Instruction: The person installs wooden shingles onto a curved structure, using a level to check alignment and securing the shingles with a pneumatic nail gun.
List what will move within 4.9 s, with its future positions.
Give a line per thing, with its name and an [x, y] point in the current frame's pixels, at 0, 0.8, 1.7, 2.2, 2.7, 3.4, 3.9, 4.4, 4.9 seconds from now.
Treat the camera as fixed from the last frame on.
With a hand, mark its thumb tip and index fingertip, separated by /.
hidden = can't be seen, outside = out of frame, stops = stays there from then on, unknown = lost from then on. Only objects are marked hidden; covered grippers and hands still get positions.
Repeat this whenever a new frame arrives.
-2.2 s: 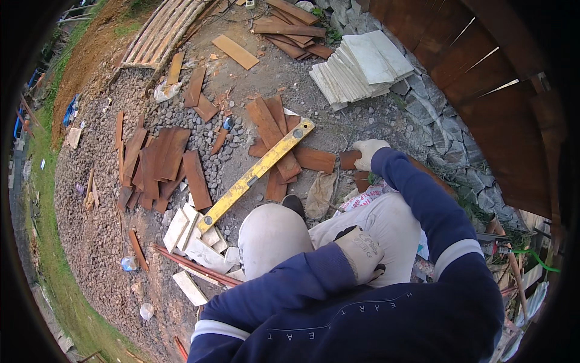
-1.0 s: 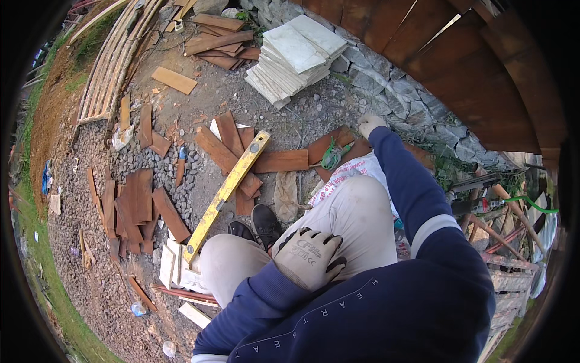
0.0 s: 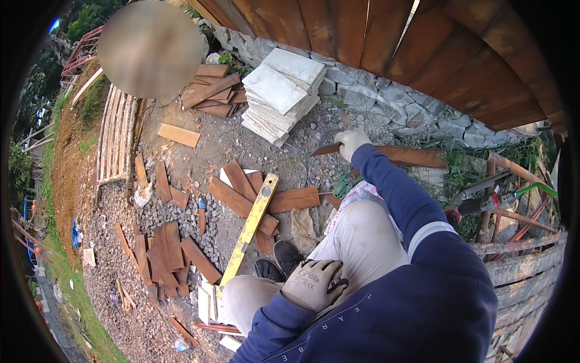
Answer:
wide brown wooden shingle: [330, 149] [545, 158] hidden hidden hidden hidden hidden hidden hidden
pneumatic nail gun with green hose: [474, 203] [474, 203] [474, 203] [474, 203] [474, 203] [474, 203] [474, 203] [474, 203] [460, 202]
left hand: [343, 286]/[339, 263] [451, 203]/[456, 172] unknown
right hand: [342, 149]/[337, 142] [544, 196]/[556, 157] unknown

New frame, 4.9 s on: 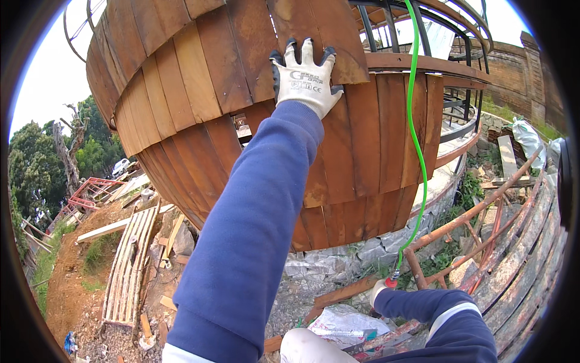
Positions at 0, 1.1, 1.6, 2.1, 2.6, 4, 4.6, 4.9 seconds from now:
pneumatic nail gun with green hose: [384, 298] [413, 78] [409, 74] [407, 77] [422, 77] [414, 60] outside outside
left hand: [337, 88]/[328, 51] [336, 86]/[332, 50] [337, 86]/[333, 49] [325, 86]/[330, 50] [312, 86]/[331, 51] [305, 85]/[319, 46] [312, 94]/[319, 55] [313, 95]/[319, 57]
right hand: [378, 304]/[377, 300] [415, 109]/[418, 96] [412, 104]/[413, 85] [412, 105]/[413, 85] [426, 99]/[417, 86] [415, 88]/[408, 76] outside outside

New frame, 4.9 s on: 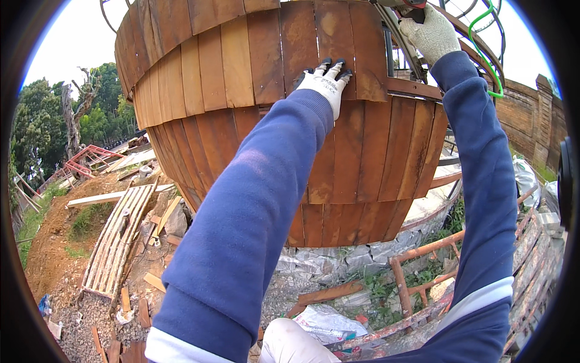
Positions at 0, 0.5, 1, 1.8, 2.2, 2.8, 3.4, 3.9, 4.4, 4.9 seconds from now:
pneumatic nail gun with green hose: [404, 11] [419, 56] [317, 298] [413, 314] stops
yellow spirit level: hidden hidden [209, 354] outside [208, 353] [234, 213] [391, 126] [396, 123] [391, 125] [391, 124]
left hand: [335, 104]/[345, 72] [340, 178]/[343, 145] [257, 349]/[250, 344] outside outside [264, 265]/[265, 240] [242, 314]/[244, 312] [260, 330]/[256, 330] stops
right hand: [406, 19]/[400, 6] [418, 85]/[419, 64] [356, 295]/[357, 294] [299, 332]/[295, 317] [284, 332]/[282, 319] [257, 297]/[283, 250] [376, 177]/[404, 152] [385, 171]/[411, 146] [378, 171]/[406, 145] [378, 171]/[407, 146]

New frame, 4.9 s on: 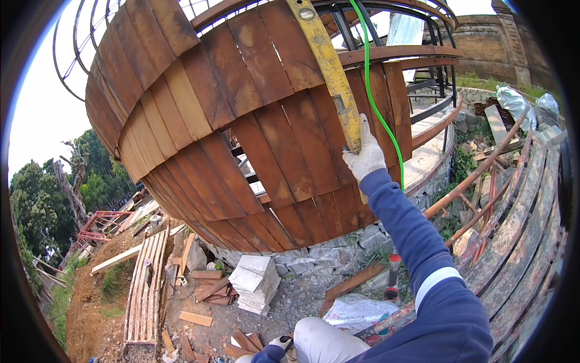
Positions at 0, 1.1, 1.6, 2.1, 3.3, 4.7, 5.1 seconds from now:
yellow spirit level: [342, 102] [340, 103] [341, 103] [340, 103] [341, 102] [348, 101] [280, 260]
left hand: [293, 339]/[291, 339] [292, 340]/[290, 340] [296, 340]/[297, 336] [293, 341]/[294, 338] [294, 340]/[296, 337] [296, 338]/[294, 336] [269, 324]/[265, 311]
right hand: [347, 150]/[365, 116] [347, 153]/[364, 118] [347, 152]/[366, 116] [346, 152]/[364, 118] [345, 151]/[365, 116] [352, 148]/[371, 115] [315, 289]/[313, 258]

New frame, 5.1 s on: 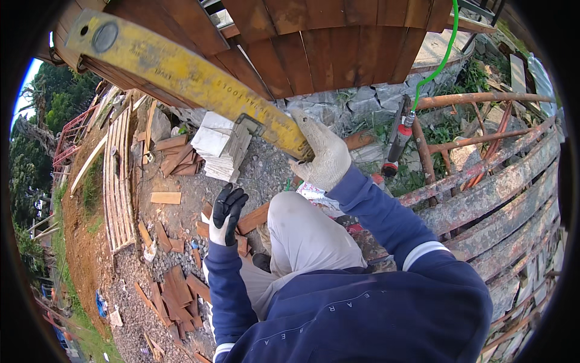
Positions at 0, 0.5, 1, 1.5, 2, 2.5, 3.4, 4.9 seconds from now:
yellow spirit level: [246, 113] [182, 236] [171, 272] [181, 266] [182, 249] [190, 228] [191, 230] [195, 230]
long brown wooden shingle: [357, 141] [357, 141] [333, 149] [335, 150] [315, 153] [328, 119] hidden hidden
left hand: [234, 208]/[230, 187] [172, 243]/[164, 240] [181, 261]/[171, 256] [179, 266]/[169, 260] [189, 246]/[183, 243] [197, 228]/[189, 225] [194, 230]/[187, 226] [198, 227]/[190, 223]
right hand: [297, 158]/[297, 111] [304, 156]/[297, 137] [323, 163]/[319, 151] [350, 154]/[345, 136] [335, 159]/[335, 157] [356, 155]/[350, 141] unknown

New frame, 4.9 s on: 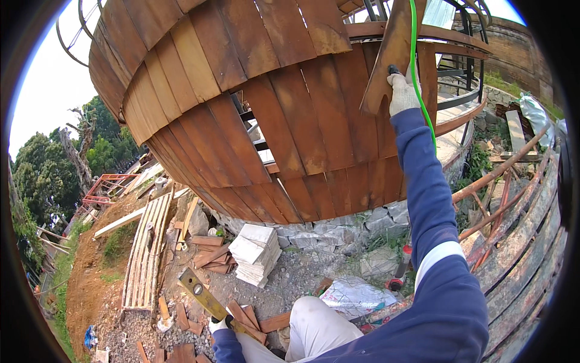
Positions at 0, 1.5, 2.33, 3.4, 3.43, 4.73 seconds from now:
yellow spirit level: [223, 317] [227, 312] [200, 329] [258, 287] [259, 286] [277, 291]
long brown wooden shingle: [393, 53] [363, 93] [319, 284] hidden hidden [325, 294]
left hand: [226, 315]/[220, 310] [231, 313]/[225, 308] [209, 327]/[203, 325] [240, 327]/[235, 316] [238, 329]/[233, 317] outside
right hand: [390, 77]/[405, 57] [376, 154]/[376, 132] [341, 285]/[339, 282] [276, 297]/[277, 292] [276, 296]/[278, 291] [292, 290]/[290, 282]

